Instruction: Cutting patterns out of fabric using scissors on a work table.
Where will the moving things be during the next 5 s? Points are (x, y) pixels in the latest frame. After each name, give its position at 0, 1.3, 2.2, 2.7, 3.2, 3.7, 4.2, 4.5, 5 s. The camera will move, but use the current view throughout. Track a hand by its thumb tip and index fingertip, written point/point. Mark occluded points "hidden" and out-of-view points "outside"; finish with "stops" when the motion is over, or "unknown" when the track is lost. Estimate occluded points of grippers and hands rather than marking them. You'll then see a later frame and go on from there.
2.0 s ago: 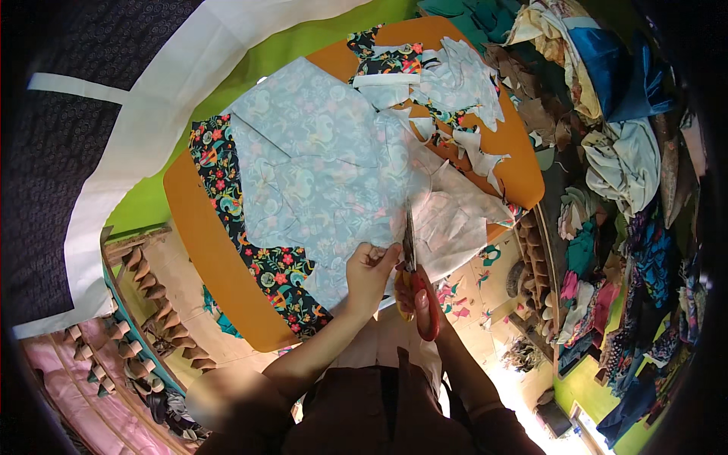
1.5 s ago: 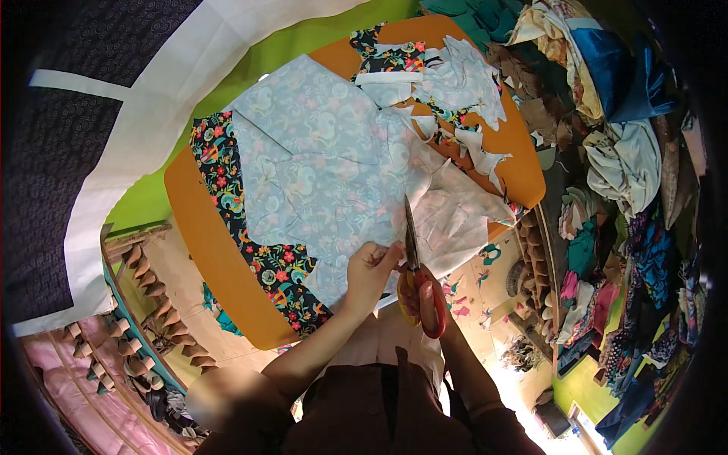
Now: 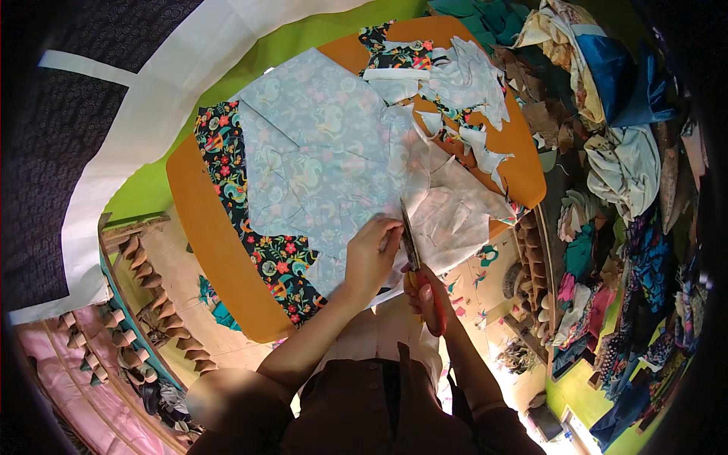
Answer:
red and yellow handled scissors: (416, 267) (413, 260) (412, 260) (411, 258) (411, 255) (426, 280) (485, 217) (486, 207) (465, 203)
left hand: (398, 232)/(398, 224) (395, 250)/(396, 241) (388, 228)/(386, 222) (384, 231)/(382, 228) (384, 237)/(385, 230) (357, 221)/(356, 212) (392, 207)/(366, 203) (384, 188)/(379, 196) (392, 199)/(397, 205)

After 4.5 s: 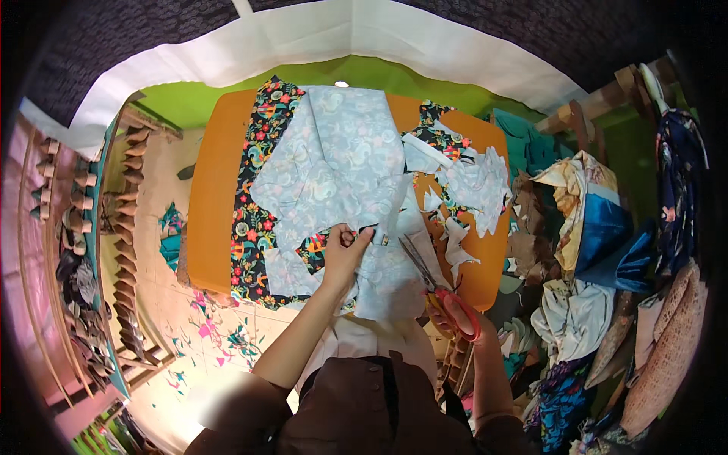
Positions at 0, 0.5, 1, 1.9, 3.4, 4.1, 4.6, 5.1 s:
red and yellow handled scissors: (433, 286) (419, 274) (408, 271) (407, 269) (403, 274) (394, 281) (392, 290) (395, 296)
large floral fabric with pale blue reverse: (332, 196) (329, 200) (330, 209) (325, 209) stops
left hand: (366, 227)/(358, 230) (366, 238)/(368, 245) (371, 253)/(372, 255) (362, 273)/(347, 257) (338, 275)/(340, 269) (347, 287)/(347, 282) (348, 300)/(349, 293) (351, 301)/(352, 294)
right hand: (447, 296)/(425, 294) (430, 283)/(413, 282) (423, 285)/(404, 278) (419, 278)/(406, 279) (415, 281)/(407, 286) (406, 284)/(399, 294) (409, 299)/(397, 305) (409, 301)/(394, 310)

